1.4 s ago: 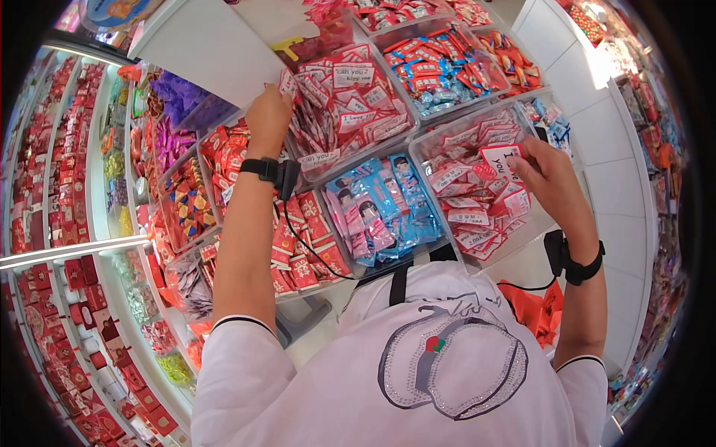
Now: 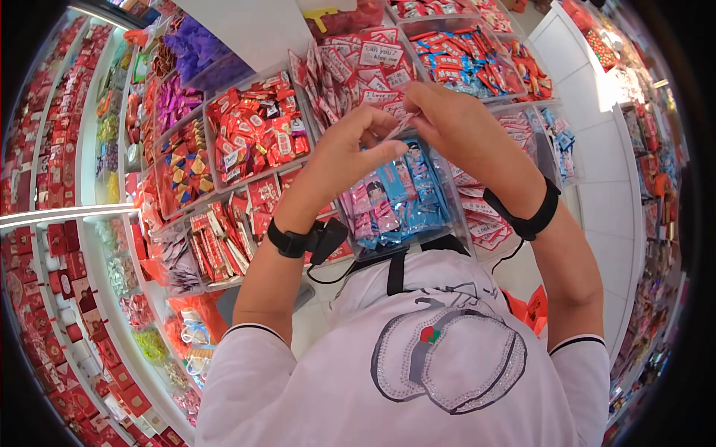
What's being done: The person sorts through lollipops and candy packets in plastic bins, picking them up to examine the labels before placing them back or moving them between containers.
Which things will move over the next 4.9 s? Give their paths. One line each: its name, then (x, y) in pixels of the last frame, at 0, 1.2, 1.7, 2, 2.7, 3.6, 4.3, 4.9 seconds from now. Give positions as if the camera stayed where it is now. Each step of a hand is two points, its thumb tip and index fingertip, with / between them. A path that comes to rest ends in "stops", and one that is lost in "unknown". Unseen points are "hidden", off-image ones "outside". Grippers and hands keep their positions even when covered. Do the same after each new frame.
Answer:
red 'I Love you' lollipop packet: (399, 125) (322, 41) (329, 50) hidden hidden hidden hidden hidden
left hand: (403, 149)/(393, 124) (319, 36)/(320, 28) (326, 50)/(323, 48) (324, 55)/(318, 57) (362, 98)/(357, 87) (403, 172)/(399, 163) (409, 175)/(405, 166) (467, 168)/(467, 155)
right hand: (416, 118)/(414, 105) (487, 149)/(483, 128) (499, 154)/(496, 138) (515, 157)/(514, 142) (543, 172)/(539, 160) (527, 198)/(521, 182) (536, 186)/(531, 181) (559, 169)/(557, 166)

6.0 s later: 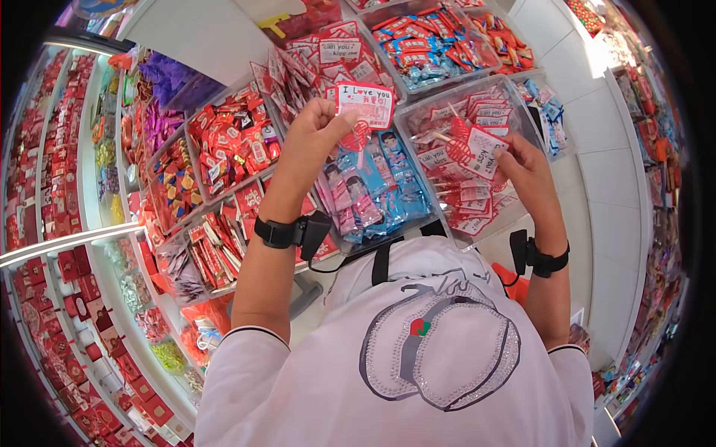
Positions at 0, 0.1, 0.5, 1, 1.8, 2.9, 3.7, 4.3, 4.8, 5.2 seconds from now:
'I Love you' lollipop packet with Chinese text: (362, 112) (357, 111) (314, 103) (290, 86) (278, 87) (272, 66) hidden hidden hidden hidden
'I Love you' lollipop packet with hearts: hidden hidden hidden hidden hidden hidden hidden (453, 138) (388, 106) (311, 81)
left hand: (352, 114)/(345, 115) (344, 112)/(339, 109) (303, 104)/(301, 100) (267, 87)/(270, 74) (266, 67)/(260, 62) (278, 73)/(271, 66) (369, 95)/(367, 80) (438, 145)/(443, 134) (379, 106)/(381, 97) (297, 79)/(297, 68)

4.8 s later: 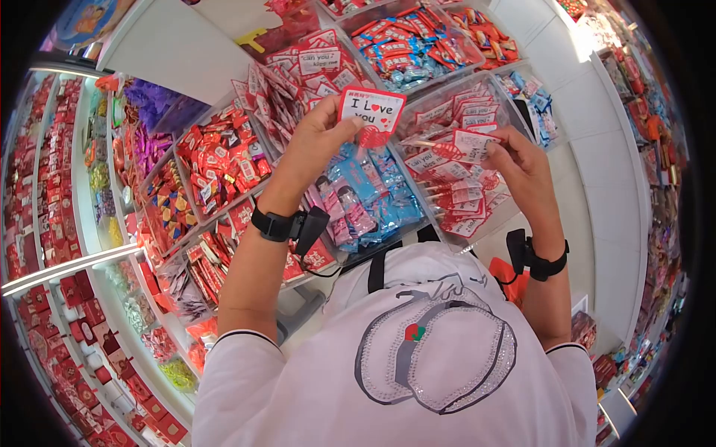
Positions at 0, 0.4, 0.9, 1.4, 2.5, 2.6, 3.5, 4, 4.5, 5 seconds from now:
red 'can you kiss me' lollipop packet: (467, 148) (463, 148) (465, 148) (463, 149) (337, 86) (321, 95) (314, 122) hidden hidden hidden
'I Love you' lollipop packet with hearts: (370, 116) (291, 96) (283, 94) (308, 106) (311, 119) (311, 119) (311, 119) (311, 119) hidden hidden
left hand: (360, 117)/(362, 107) (277, 96)/(277, 84) (271, 95)/(268, 97) (294, 108)/(290, 112) (280, 129)/(278, 123) (276, 136)/(274, 131) (279, 150)/(278, 145) (395, 167)/(395, 158) (483, 204)/(490, 185) (480, 198)/(483, 186)
right hand: (491, 148)/(484, 142) (489, 147)/(483, 144) (490, 148)/(484, 143) (487, 148)/(482, 145) (355, 71)/(350, 60) (336, 79)/(326, 73) (324, 117)/(313, 113) (488, 114)/(480, 109) (545, 145)/(534, 140) (549, 159)/(538, 152)

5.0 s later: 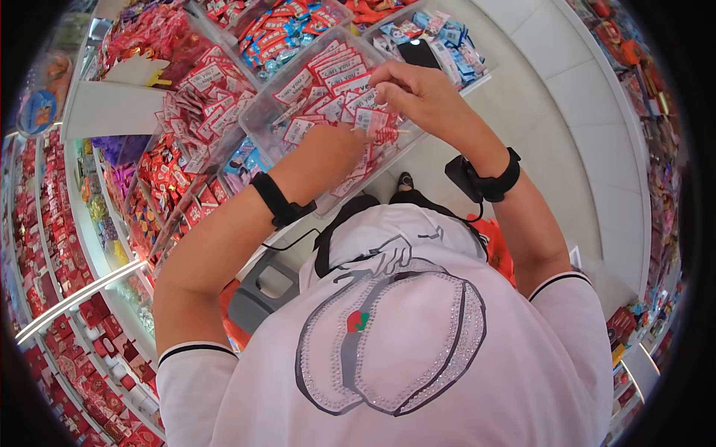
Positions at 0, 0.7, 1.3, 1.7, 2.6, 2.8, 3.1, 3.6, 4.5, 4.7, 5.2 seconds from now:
red 'can you kiss me' lollipop packet: hidden hidden (273, 116) (186, 87) (218, 92) (221, 94) stops
red 'yes, i do' lollipop packet: hidden (319, 106) (319, 88) (325, 88) (315, 93) (313, 93) (305, 95) (295, 98) (273, 109) (201, 86) (216, 92)
white 'can you kiss me' lollipop packet: hidden hidden hidden hidden hidden hidden (287, 114) (283, 123) (305, 121) (315, 117) (312, 117)
left hand: (352, 155)/(353, 142) (295, 113)/(283, 122) (253, 114)/(254, 107) (174, 93)/(176, 89) (208, 90)/(205, 85) (212, 92)/(209, 89) (219, 91)/(216, 88) (269, 94)/(273, 91) (250, 114)/(260, 99) (189, 86)/(188, 78) (216, 89)/(214, 86)
right hand: (384, 89)/(379, 87) (335, 112)/(331, 90) (323, 94)/(323, 82) (327, 95)/(330, 84) (317, 98)/(320, 86) (316, 99)/(320, 86) (307, 99)/(312, 89) (295, 104)/(302, 94) (314, 96)/(312, 104) (322, 95)/(321, 101) (323, 97)/(320, 100)

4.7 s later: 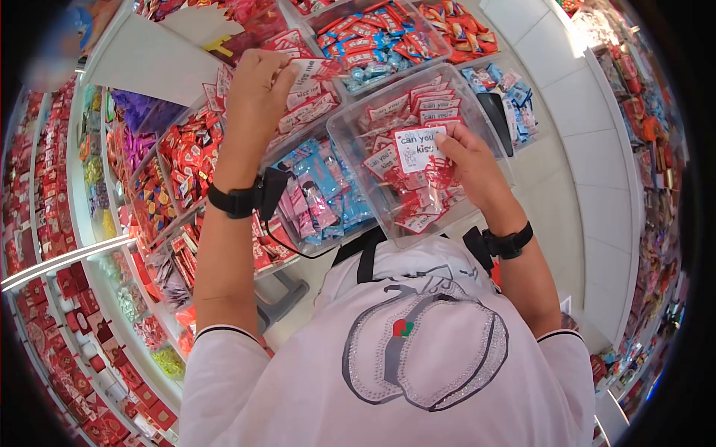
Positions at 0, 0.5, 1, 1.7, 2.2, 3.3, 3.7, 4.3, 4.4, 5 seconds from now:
red 'yes, i do' lollipop packet: (310, 74) (306, 85) (314, 84) (319, 87) hidden hidden hidden hidden hidden hidden
white 'can you kiss me' lollipop packet: (423, 152) (421, 152) (424, 153) (424, 154) (416, 153) (256, 66) (267, 65) hidden hidden hidden
left hand: (297, 67)/(294, 57) (308, 81)/(303, 77) (316, 74)/(306, 71) (321, 84)/(311, 81) (334, 84)/(325, 79) (247, 62)/(245, 57) (258, 62)/(257, 58) (286, 59)/(282, 53) (324, 79)/(320, 73) (442, 108)/(437, 100)
right hand: (439, 134)/(431, 138) (440, 138)/(432, 137) (443, 140)/(434, 138) (442, 142)/(434, 141) (439, 141)/(435, 140) (433, 139)/(425, 133) (435, 144)/(427, 139) (480, 124)/(471, 117) (484, 120)/(474, 113) (497, 132)/(486, 125)

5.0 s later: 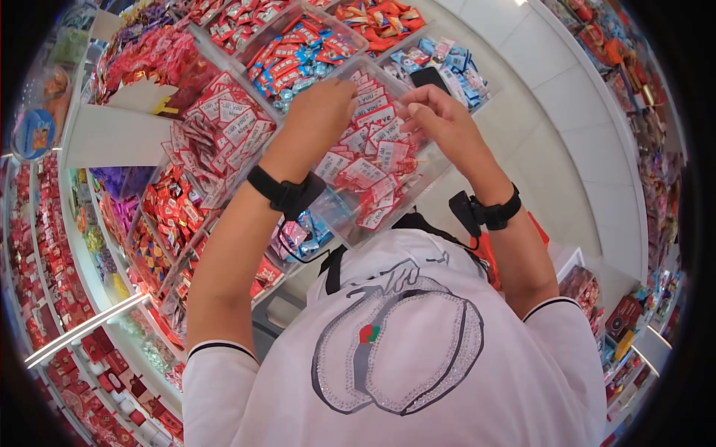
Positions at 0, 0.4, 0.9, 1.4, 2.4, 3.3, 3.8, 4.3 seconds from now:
red 'can you kiss me' lollipop packet: hidden hidden hidden hidden (287, 119) (182, 139) (194, 125) (211, 129)
red 'yes, i do' lollipop packet: hidden hidden hidden hidden (348, 142) (347, 147) (345, 151) (335, 155)
left hand: (355, 103)/(350, 97) (386, 129)/(378, 116) (391, 150)/(384, 126) (400, 160)/(388, 143) (275, 129)/(286, 123) (173, 143)/(168, 141) (186, 128)/(185, 121) (198, 124)/(198, 118)
right hand: (413, 106)/(403, 103) (438, 101)/(426, 98) (437, 102)/(426, 101) (435, 102)/(424, 100) (355, 122)/(355, 99) (357, 129)/(353, 119) (358, 134)/(354, 124) (349, 136)/(346, 129)

